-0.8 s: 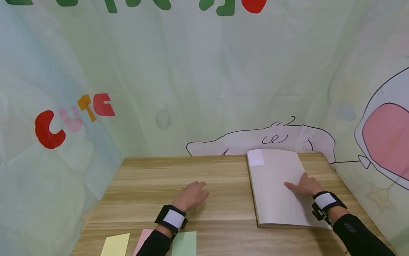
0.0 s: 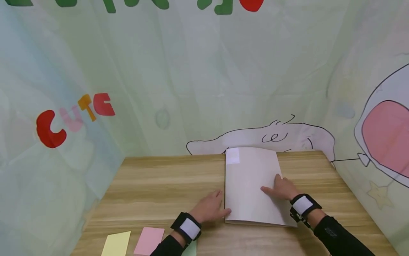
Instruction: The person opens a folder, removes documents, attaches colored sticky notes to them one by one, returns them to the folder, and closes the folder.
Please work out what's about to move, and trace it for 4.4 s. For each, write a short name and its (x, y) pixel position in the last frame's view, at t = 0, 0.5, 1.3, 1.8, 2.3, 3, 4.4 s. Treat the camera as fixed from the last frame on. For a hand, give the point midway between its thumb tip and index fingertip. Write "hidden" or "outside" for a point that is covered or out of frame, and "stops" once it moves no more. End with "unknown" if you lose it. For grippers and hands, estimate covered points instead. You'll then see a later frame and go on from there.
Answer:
white clip folder: (254, 186) (243, 186) (239, 180) (234, 180) (221, 180) (206, 185) (202, 188)
left hand: (219, 199) (224, 208) (212, 201) (209, 199) (202, 196) (183, 191) (140, 198)
right hand: (261, 182) (250, 181) (253, 188) (248, 200) stops

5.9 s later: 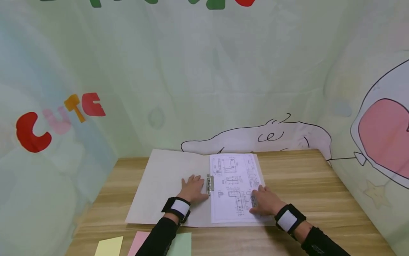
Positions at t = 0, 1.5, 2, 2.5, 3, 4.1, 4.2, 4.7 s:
left hand: (199, 187) (200, 191) (200, 190) (198, 189) (200, 182) (201, 166) stops

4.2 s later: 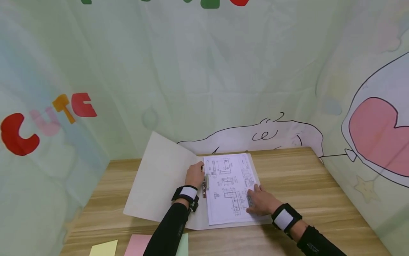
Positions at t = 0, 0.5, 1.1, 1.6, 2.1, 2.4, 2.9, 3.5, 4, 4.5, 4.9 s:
left hand: (196, 167) (197, 168) (198, 170) (198, 181) (193, 203) (186, 210) (186, 240) (172, 220) (178, 207) (177, 203) (175, 206)

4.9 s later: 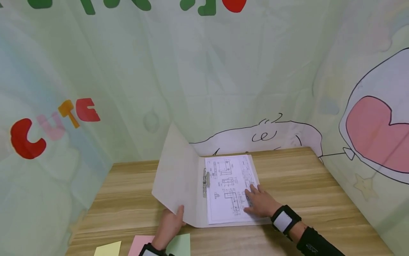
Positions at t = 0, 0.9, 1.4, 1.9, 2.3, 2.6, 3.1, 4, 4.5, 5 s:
white clip folder: (197, 188) (188, 188) (180, 188) (165, 189) (157, 188) (151, 188) (139, 189) (123, 189) (118, 189) (115, 188)
left hand: (177, 207) (161, 207) (151, 208) (136, 208) (125, 206) (117, 205) (102, 209) (83, 212) (76, 214) (74, 215)

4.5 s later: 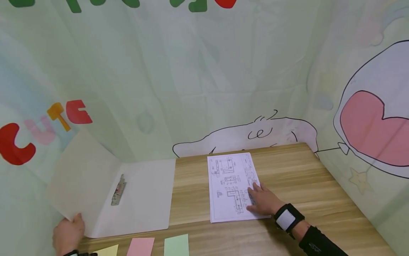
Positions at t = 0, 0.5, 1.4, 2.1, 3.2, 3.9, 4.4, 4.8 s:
green sticky note pad: (176, 245) (176, 245) (176, 245) (176, 245) (184, 241) (211, 197) (215, 187) (218, 184)

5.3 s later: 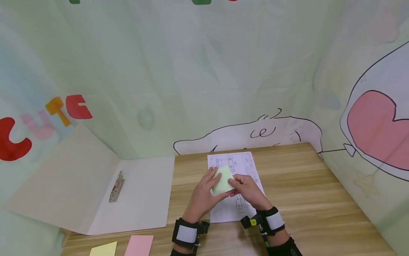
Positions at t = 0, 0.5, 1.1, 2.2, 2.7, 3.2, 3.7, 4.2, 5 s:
green sticky note pad: (223, 181) (224, 181) (229, 189) (226, 192) (246, 185) (259, 173) (271, 163) (274, 163) (267, 159)
single green sticky note: hidden hidden (223, 180) (203, 172) (195, 170) (203, 172) (204, 173) (207, 175) (220, 188)
left hand: (217, 183) (217, 184) (217, 180) (196, 175) (188, 172) (193, 173) (193, 174) (196, 176) (211, 187)
right hand: (219, 181) (220, 182) (224, 183) (224, 191) (241, 183) (255, 172) (267, 163) (272, 166) (256, 164)

